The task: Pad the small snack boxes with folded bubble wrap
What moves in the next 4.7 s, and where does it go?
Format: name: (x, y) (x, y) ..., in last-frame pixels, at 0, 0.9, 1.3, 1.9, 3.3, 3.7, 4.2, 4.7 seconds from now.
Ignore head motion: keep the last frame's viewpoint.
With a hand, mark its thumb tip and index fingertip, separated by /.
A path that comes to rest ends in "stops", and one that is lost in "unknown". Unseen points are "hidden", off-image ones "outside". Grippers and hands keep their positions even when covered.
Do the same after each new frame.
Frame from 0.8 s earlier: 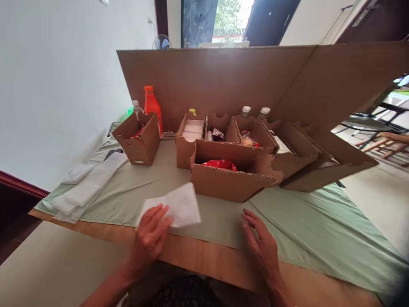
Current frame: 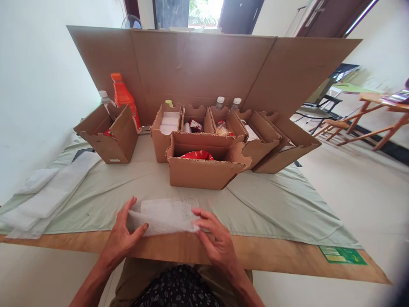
wide bubble wrap sheet: (164, 217) (201, 236) (197, 238) (196, 236) (197, 230) (198, 219) stops
left hand: (143, 220)/(134, 198) (164, 240)/(174, 237) (151, 236)/(164, 229) (181, 230)/(186, 213) (169, 239)/(172, 241) (172, 221)/(170, 226) (171, 214)/(169, 208) (170, 213)/(168, 217)
right hand: (200, 226)/(192, 224) (241, 262)/(235, 254) (259, 253)/(244, 238) (227, 228)/(224, 216) (235, 254)/(224, 248) (229, 233)/(227, 242) (227, 225)/(227, 220) (219, 215)/(219, 215)

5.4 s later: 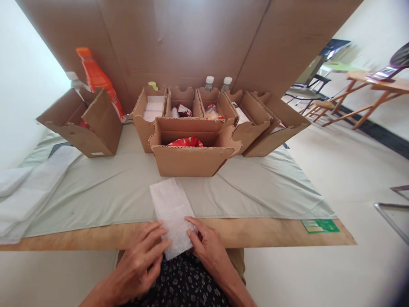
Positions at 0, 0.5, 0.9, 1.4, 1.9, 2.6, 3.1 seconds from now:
wide bubble wrap sheet: (173, 215) (176, 215) (176, 211) (177, 210) (178, 210) (181, 209) (174, 217)
left hand: (154, 247)/(169, 238) (163, 246)/(174, 237) (166, 235)/(171, 229) (163, 222)/(165, 218) (164, 231)/(165, 216) (169, 213)/(172, 211) (173, 225)/(175, 210)
right hand: (190, 230)/(183, 217) (194, 231)/(190, 227) (192, 238)/(189, 215) (193, 222)/(190, 211) (186, 231)/(176, 225) (187, 226)/(182, 216) (183, 223)/(179, 213)

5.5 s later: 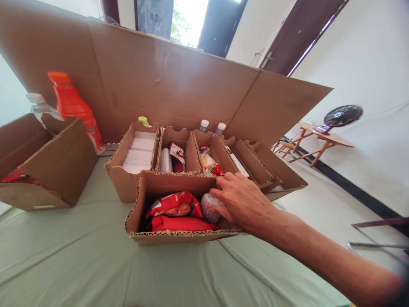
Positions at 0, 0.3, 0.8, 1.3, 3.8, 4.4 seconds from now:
cardboard box with red snack bags: (189, 211) (189, 211) (189, 211) (189, 211) outside outside
wide bubble wrap sheet: (211, 207) (205, 204) (150, 179) (84, 149) stops
right hand: (214, 207)/(216, 200) (209, 200)/(211, 201) unknown

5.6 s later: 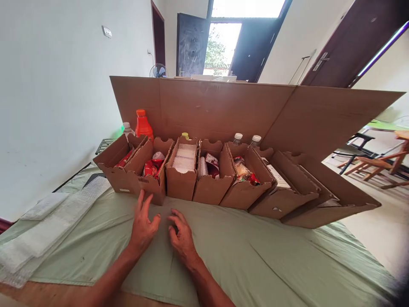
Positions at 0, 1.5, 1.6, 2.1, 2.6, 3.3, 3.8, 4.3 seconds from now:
cardboard box with flat snack packets: (119, 164) (135, 222) (131, 222) (166, 223) (213, 209) (207, 218) stops
long bubble wrap strip: (59, 222) (59, 222) (59, 222) (59, 222) (59, 222) (61, 216) (37, 216) outside
left hand: (155, 212)/(153, 194) (82, 258)/(78, 244) unknown
right hand: (170, 229)/(164, 218) (172, 231)/(169, 225) (174, 243)/(175, 225) (198, 232)/(197, 211) (236, 225)/(228, 224) (231, 227)/(232, 231) (254, 242)/(251, 232) outside

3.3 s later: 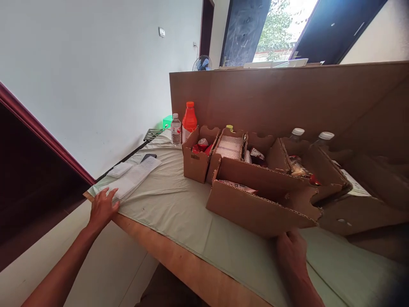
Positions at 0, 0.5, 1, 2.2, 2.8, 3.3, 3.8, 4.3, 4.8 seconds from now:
long bubble wrap strip: (133, 179) (130, 173) outside outside (248, 272) (239, 268) (238, 268) (242, 270) (228, 287)
left hand: (117, 199)/(119, 191) (118, 180)/(120, 177) (219, 268)/(213, 271) (219, 273)/(215, 274) (208, 241)/(210, 219) (199, 254)/(203, 232) (202, 252)/(208, 237) (195, 234)/(194, 235) (186, 225)/(182, 211)
right hand: (278, 226)/(277, 230) (309, 246)/(304, 236) outside/(224, 260) outside (314, 290)/(325, 270) outside/(303, 287) outside/(282, 289) (319, 299)/(317, 302) outside

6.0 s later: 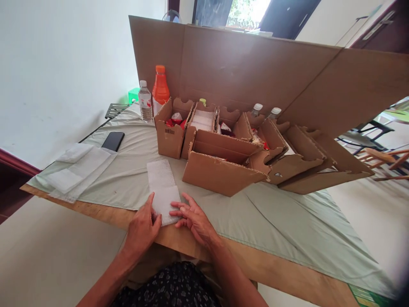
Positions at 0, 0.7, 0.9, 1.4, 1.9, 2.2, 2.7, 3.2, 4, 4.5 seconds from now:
long bubble wrap strip: (164, 191) (162, 197) (157, 202) (160, 200) (158, 208) (158, 207) (159, 213) (157, 205) (199, 227) (280, 153)
left hand: (157, 214)/(154, 193) (162, 235)/(166, 225) (157, 232)/(160, 229) (155, 217)/(154, 213) (154, 230)/(158, 224) (150, 220)/(151, 211) (150, 221)/(151, 215) (140, 219)/(138, 213) (188, 229)/(189, 217) (209, 169)/(220, 167)
right hand: (180, 206)/(181, 193) (178, 224)/(172, 224) (177, 229)/(171, 216) (180, 217)/(175, 204) (174, 221)/(170, 218) (176, 224)/(168, 212) (175, 217)/(172, 205) (169, 212)/(164, 207) (210, 234)/(205, 234) (293, 155)/(285, 152)

